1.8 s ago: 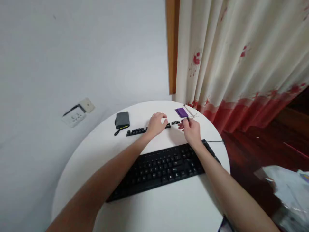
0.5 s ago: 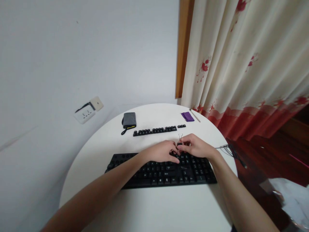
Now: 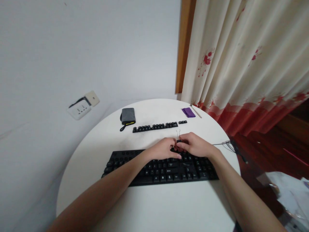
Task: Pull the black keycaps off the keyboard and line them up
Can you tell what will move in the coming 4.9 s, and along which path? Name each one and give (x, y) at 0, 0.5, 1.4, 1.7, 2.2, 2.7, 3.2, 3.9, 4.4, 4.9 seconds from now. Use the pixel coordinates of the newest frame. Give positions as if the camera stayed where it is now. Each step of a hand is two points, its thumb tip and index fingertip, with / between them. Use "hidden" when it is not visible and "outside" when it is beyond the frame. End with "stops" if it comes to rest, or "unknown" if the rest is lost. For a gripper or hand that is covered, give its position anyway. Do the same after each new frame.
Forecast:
wire keycap puller: (179, 141) (180, 138) (180, 136) (184, 127) (187, 125) (206, 117) (205, 117) (203, 118) (202, 118) (194, 122)
black keycap: hidden hidden hidden (179, 139) (181, 139) (182, 125) stops
left hand: (182, 159)/(181, 153) (183, 151)/(181, 148) (182, 151)/(181, 150) (180, 141)/(181, 136) (180, 140)/(181, 138) (183, 127)/(184, 127) (182, 126)/(183, 126) (182, 125)/(182, 122) stops
right hand: (178, 145)/(180, 149) (178, 141)/(184, 146) (177, 135)/(182, 143) (182, 127)/(183, 132) (183, 125)/(185, 131) (206, 115)/(203, 121) (204, 114)/(202, 120) (203, 114)/(200, 120) (202, 114)/(200, 120) (191, 122)/(192, 128)

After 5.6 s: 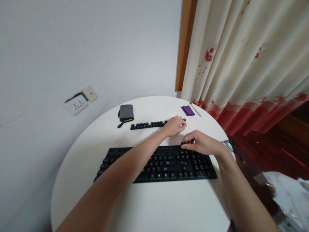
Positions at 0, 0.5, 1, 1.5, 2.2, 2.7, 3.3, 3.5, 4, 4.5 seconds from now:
wire keycap puller: (184, 143) (182, 135) (194, 119) (197, 118) (202, 119) stops
black keycap: hidden (182, 149) (188, 126) (190, 126) (184, 126) (185, 126) (185, 126) (185, 126) (185, 125) (184, 123)
left hand: (185, 126)/(186, 127) (185, 129)/(185, 130) (190, 128)/(190, 125) (189, 128)/(192, 123) (185, 128)/(185, 126) (185, 129)/(185, 126) (185, 129)/(186, 126) (185, 127)/(186, 127) (184, 125)/(186, 126) (180, 125)/(185, 123)
right hand: (182, 147)/(190, 153) (180, 136)/(182, 141) (194, 119)/(192, 121) (194, 118)/(195, 122) (200, 118)/(199, 121) stops

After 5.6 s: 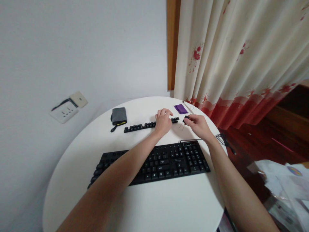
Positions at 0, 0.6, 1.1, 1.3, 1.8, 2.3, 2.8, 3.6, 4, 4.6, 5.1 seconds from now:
wire keycap puller: (186, 119) (179, 134) (179, 133) (180, 135) (178, 137) (187, 117) (188, 116) (193, 115) (198, 113) stops
black keycap: hidden hidden hidden hidden (179, 149) (181, 125) (181, 124) (181, 121) (182, 122) (181, 121) (180, 120)
left hand: (167, 120)/(172, 117) (172, 121)/(178, 120) (173, 121)/(178, 120) (173, 121)/(178, 120) (173, 121)/(178, 121) (182, 122)/(183, 121) (183, 127)/(185, 114) (184, 124)/(182, 122) (183, 126)/(182, 123) (183, 123)/(181, 121) (180, 122)/(180, 122)
right hand: (184, 120)/(185, 124) (177, 138)/(181, 143) (177, 136)/(183, 140) (178, 138)/(181, 143) (177, 139)/(182, 143) (186, 118)/(185, 120) (186, 117)/(186, 119) (191, 115)/(191, 118) (196, 113)/(194, 115) stops

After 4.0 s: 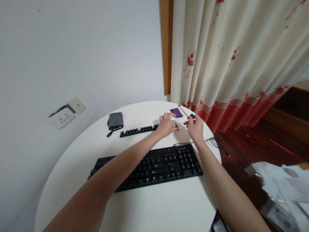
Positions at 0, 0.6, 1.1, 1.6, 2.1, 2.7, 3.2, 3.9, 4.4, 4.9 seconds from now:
wire keycap puller: (192, 117) (192, 116) (191, 117) (190, 117) (189, 117) (188, 116) (183, 134) (181, 142) (179, 140) (186, 130)
black keycap: hidden hidden hidden hidden hidden hidden hidden hidden (180, 152) (181, 141)
left hand: (178, 130)/(178, 127) (178, 127)/(177, 124) (175, 126)/(175, 125) (174, 125)/(175, 125) (174, 125)/(175, 125) (163, 115)/(168, 113) (173, 123)/(177, 126) (174, 126)/(179, 129) (176, 128)/(180, 130) (177, 126)/(182, 128)
right hand: (189, 116)/(188, 119) (190, 116)/(189, 119) (190, 116)/(188, 120) (188, 116)/(188, 120) (187, 117)/(186, 120) (186, 116)/(185, 118) (182, 137)/(181, 140) (180, 144)/(182, 149) (180, 142)/(182, 147) (185, 131)/(185, 136)

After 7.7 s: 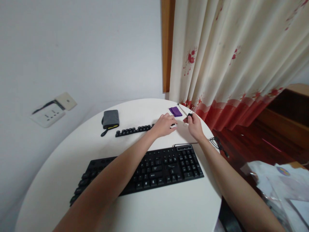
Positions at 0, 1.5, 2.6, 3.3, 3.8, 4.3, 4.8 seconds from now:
wire keycap puller: (190, 116) (186, 118) (184, 121) stops
black keycap: (174, 125) (181, 119) (179, 122) stops
left hand: (175, 127)/(177, 125) (164, 110)/(167, 114) stops
right hand: (189, 116)/(187, 119) (181, 121)/(181, 121) (179, 123)/(178, 121) stops

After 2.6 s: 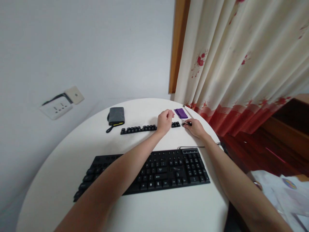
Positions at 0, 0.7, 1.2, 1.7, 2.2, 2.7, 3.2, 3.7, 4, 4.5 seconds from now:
wire keycap puller: (189, 123) (190, 124) (190, 123) (190, 124) (190, 124) (206, 117) (193, 148) (194, 141) (200, 127) (195, 118)
black keycap: hidden hidden hidden hidden hidden hidden hidden (190, 156) (191, 138) (185, 124)
left hand: (172, 110)/(174, 116) (172, 111)/(174, 117) (172, 111)/(174, 117) (172, 111)/(175, 117) (173, 111)/(175, 117) (181, 120)/(180, 125) (180, 120)/(180, 126) (182, 121)/(181, 128) (184, 122)/(185, 126) (185, 127)/(186, 125)
right hand: (184, 125)/(183, 123) (184, 126)/(184, 123) (184, 126)/(184, 123) (185, 126)/(184, 123) (186, 126)/(184, 124) (203, 119)/(197, 118) (190, 150)/(190, 153) (190, 142)/(191, 148) (194, 126)/(194, 131) (191, 119)/(190, 121)

